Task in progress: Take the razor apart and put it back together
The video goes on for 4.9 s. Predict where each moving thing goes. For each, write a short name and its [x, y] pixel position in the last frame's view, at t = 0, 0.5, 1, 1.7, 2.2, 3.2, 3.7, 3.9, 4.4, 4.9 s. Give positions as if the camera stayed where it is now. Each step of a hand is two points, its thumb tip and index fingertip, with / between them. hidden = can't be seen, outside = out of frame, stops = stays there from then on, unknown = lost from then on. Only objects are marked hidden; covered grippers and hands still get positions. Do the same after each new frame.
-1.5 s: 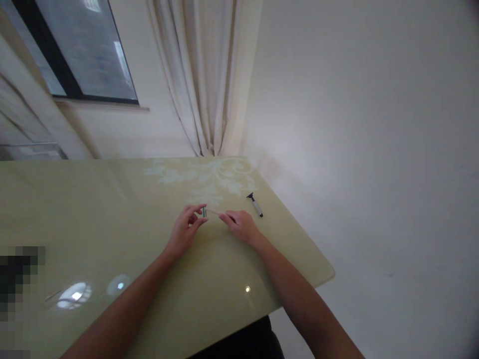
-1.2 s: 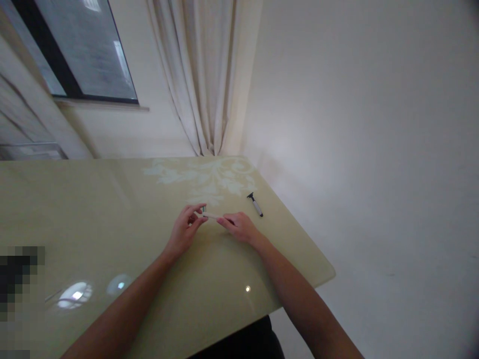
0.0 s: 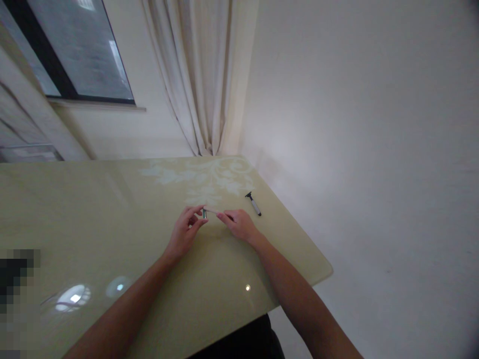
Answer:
white toothbrush: [216, 213] [214, 215] [216, 215] [262, 195] [259, 195] [261, 199] [263, 198] [264, 198] [267, 204] [267, 204]
green razor blade cartridge: [204, 214] [201, 211] [204, 214] [224, 209] [238, 209] [237, 205] [236, 203] [238, 204] stops
left hand: [205, 218]/[206, 206] [203, 215]/[204, 205] [205, 217]/[205, 206] [224, 213]/[229, 208] [235, 205]/[233, 203] [240, 208]/[236, 203] [240, 207]/[237, 202] [238, 208]/[235, 201] [215, 229]/[212, 240] [202, 226]/[185, 238]
right hand: [217, 214]/[228, 226] [217, 216]/[228, 227] [216, 214]/[226, 226] [262, 196]/[258, 202] [260, 197]/[257, 202] [263, 201]/[261, 202] [265, 199]/[263, 202] [266, 196]/[265, 196] [225, 214]/[232, 223] [237, 212]/[234, 203]

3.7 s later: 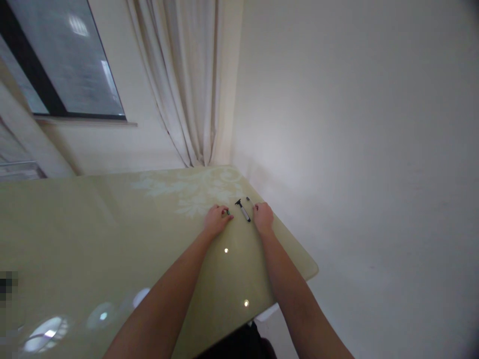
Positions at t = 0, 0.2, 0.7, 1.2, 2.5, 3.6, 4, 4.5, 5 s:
black and silver razor handle: [244, 211] [244, 211] [244, 211] [244, 211] [244, 211] [211, 209] [168, 223] [164, 229] [164, 229]
white toothbrush: [253, 205] [254, 205] [256, 210] [256, 210] [256, 210] [254, 206] [249, 206] [247, 205] [186, 214]
green razor blade cartridge: [228, 211] [229, 213] [228, 212] [230, 214] [147, 231] stops
dark razor blade cartridge: [237, 201] [237, 201] [237, 201] [237, 201] [237, 201] [204, 199] [161, 212] stops
left hand: [231, 216]/[228, 210] [230, 216]/[227, 210] [206, 238]/[203, 249] [192, 236]/[176, 249] [200, 259]/[192, 265] [207, 216]/[215, 216] [159, 236]/[177, 229] [149, 232]/[156, 220] [145, 232]/[147, 226]
right hand: [255, 206]/[254, 209] [256, 203]/[256, 203] [216, 223]/[223, 231] [228, 220]/[225, 211] [149, 239]/[154, 229] [256, 208]/[255, 208] [253, 207]/[251, 208] [251, 206]/[248, 206] [192, 216]/[191, 213]

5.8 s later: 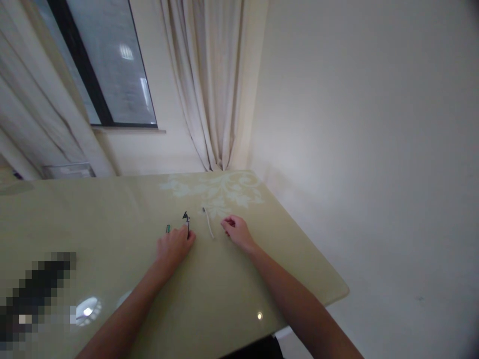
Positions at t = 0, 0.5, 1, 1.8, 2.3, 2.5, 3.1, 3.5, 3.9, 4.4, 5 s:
black and silver razor handle: [188, 225] [228, 226] [222, 232] [220, 234] [220, 233] [227, 228] [260, 209] [262, 208] [261, 207] [248, 211] [237, 218]
green razor blade cartridge: [168, 229] [168, 229] [168, 229] [168, 229] [168, 229] [168, 229] [168, 229] [168, 229] [168, 229] [166, 230] [177, 224]
dark razor blade cartridge: [185, 214] [225, 206] [211, 230] [212, 234] [211, 232] [208, 229] [245, 212] [249, 214] stops
left hand: [192, 231]/[187, 237] [220, 237]/[214, 235] [214, 236]/[214, 220] [216, 241]/[217, 227] [214, 240]/[215, 225] [212, 237]/[212, 223] [248, 220]/[245, 211] [252, 220]/[247, 211] [245, 222]/[241, 216] [171, 236]/[167, 227] [181, 227]/[178, 222]
right hand: [221, 222]/[221, 225] [224, 213]/[223, 225] [218, 227]/[223, 243] [219, 232]/[224, 247] [220, 229]/[226, 245] [225, 218]/[230, 235] [262, 193]/[257, 208] [266, 193]/[259, 207] [263, 194]/[257, 208] [249, 199]/[245, 215] [235, 206]/[230, 219]

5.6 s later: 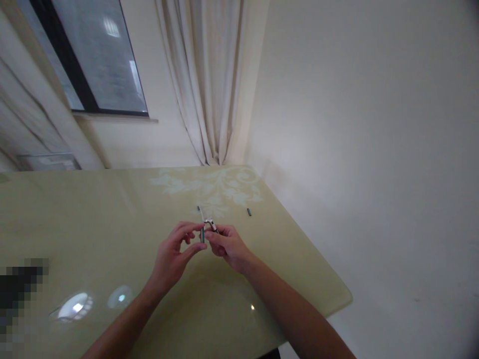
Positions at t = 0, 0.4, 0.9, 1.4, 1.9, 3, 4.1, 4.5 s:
black and silver razor handle: [214, 228] [215, 229] [229, 227] [230, 228] [229, 230] [227, 229] [228, 228] [225, 224]
green razor blade cartridge: [202, 236] [205, 240] [205, 216] [215, 216] stops
left hand: [205, 242]/[204, 226] [208, 247]/[206, 228] [207, 223]/[207, 210] [216, 224]/[218, 212] [217, 226]/[220, 213] [218, 227]/[220, 212] stops
right hand: [205, 234]/[204, 237] [206, 237]/[204, 240] [225, 213]/[216, 231] [231, 217]/[221, 230] [228, 220]/[222, 233] [227, 220]/[221, 234] [228, 220]/[219, 235] [224, 224]/[217, 232]

